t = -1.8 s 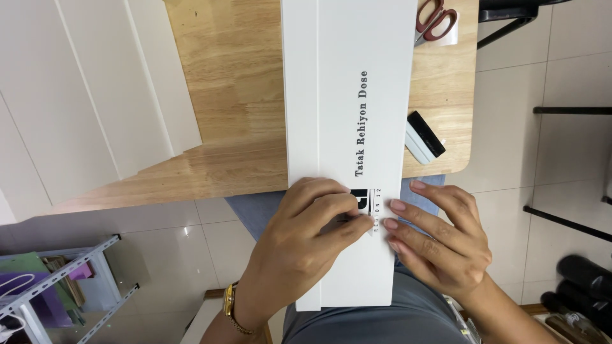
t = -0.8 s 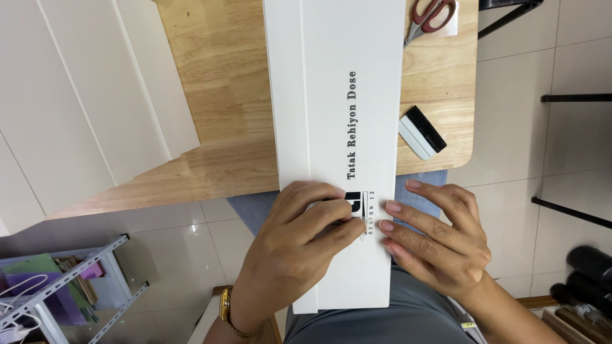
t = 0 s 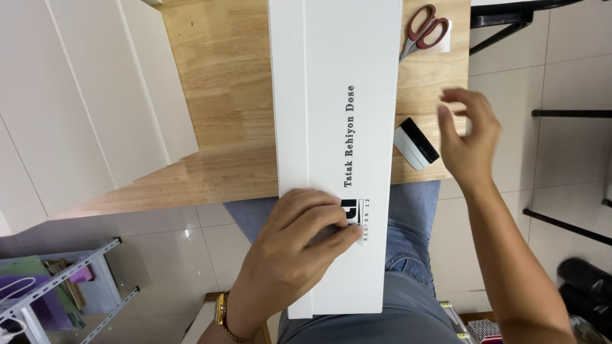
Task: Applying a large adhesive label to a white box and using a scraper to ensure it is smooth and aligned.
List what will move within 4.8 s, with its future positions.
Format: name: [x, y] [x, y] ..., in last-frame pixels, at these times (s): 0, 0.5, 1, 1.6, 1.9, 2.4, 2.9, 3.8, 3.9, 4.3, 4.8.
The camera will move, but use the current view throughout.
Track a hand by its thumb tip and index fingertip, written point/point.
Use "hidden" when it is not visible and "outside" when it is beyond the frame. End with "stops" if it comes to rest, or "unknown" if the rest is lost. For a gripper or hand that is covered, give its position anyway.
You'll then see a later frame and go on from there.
clear transfer film: [356, 235] [353, 223] [350, 216] stops
left hand: [355, 223]/[356, 227] [352, 216]/[346, 226] [345, 210]/[344, 224] stops
right hand: [445, 108]/[445, 97] [382, 221]/[392, 217] [380, 223]/[399, 223] stops

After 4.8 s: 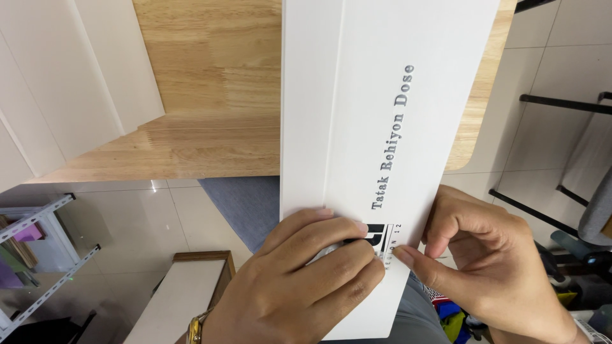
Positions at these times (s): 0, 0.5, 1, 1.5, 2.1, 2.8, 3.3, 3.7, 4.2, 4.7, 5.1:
right hand: [398, 252]/[436, 267] [400, 251]/[435, 267] [401, 249]/[438, 266] [404, 248]/[443, 263] [398, 254]/[442, 261] [398, 254]/[442, 261] [398, 253]/[443, 262] [398, 253]/[446, 261] [399, 251]/[447, 262] [402, 248]/[451, 267] [398, 254]/[446, 250]

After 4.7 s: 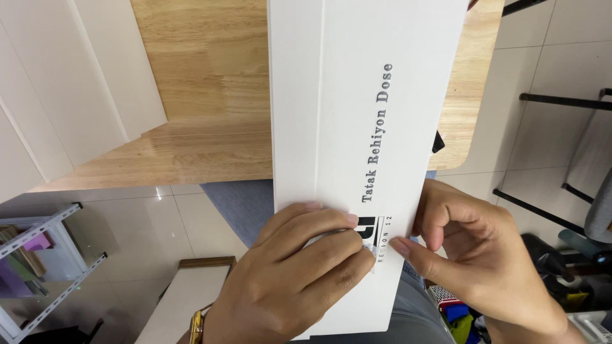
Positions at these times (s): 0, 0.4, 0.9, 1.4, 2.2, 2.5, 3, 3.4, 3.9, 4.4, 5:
left hand: [363, 240]/[359, 258] [364, 240]/[357, 259] [363, 241]/[355, 260] [367, 245]/[355, 263] [363, 248]/[357, 264] [361, 249]/[356, 266] [355, 252]/[357, 267] [352, 252]/[357, 268] [352, 255]/[356, 271] [352, 257]/[357, 277] [352, 260]/[359, 279]
right hand: [394, 242]/[440, 257] [391, 248]/[435, 242] [389, 247]/[433, 225] [390, 244]/[432, 221] stops

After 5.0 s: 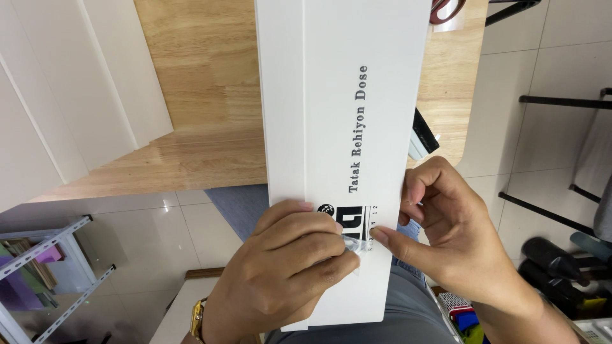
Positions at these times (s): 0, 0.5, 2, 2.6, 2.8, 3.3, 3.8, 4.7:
white box with black lettering: [337, 159] [336, 159] [338, 158] [338, 158] [338, 158] [339, 159] [338, 164] [341, 176]
clear transfer film: [353, 246] [353, 248] [353, 256] [354, 259] [353, 260] [351, 269] [343, 288] [334, 321]
left hand: [340, 246]/[347, 264] [341, 245]/[349, 267] [342, 254]/[342, 281] [342, 257]/[339, 285] [343, 259]/[339, 286] [343, 273]/[338, 295] [331, 292]/[334, 315] outside/[321, 340]

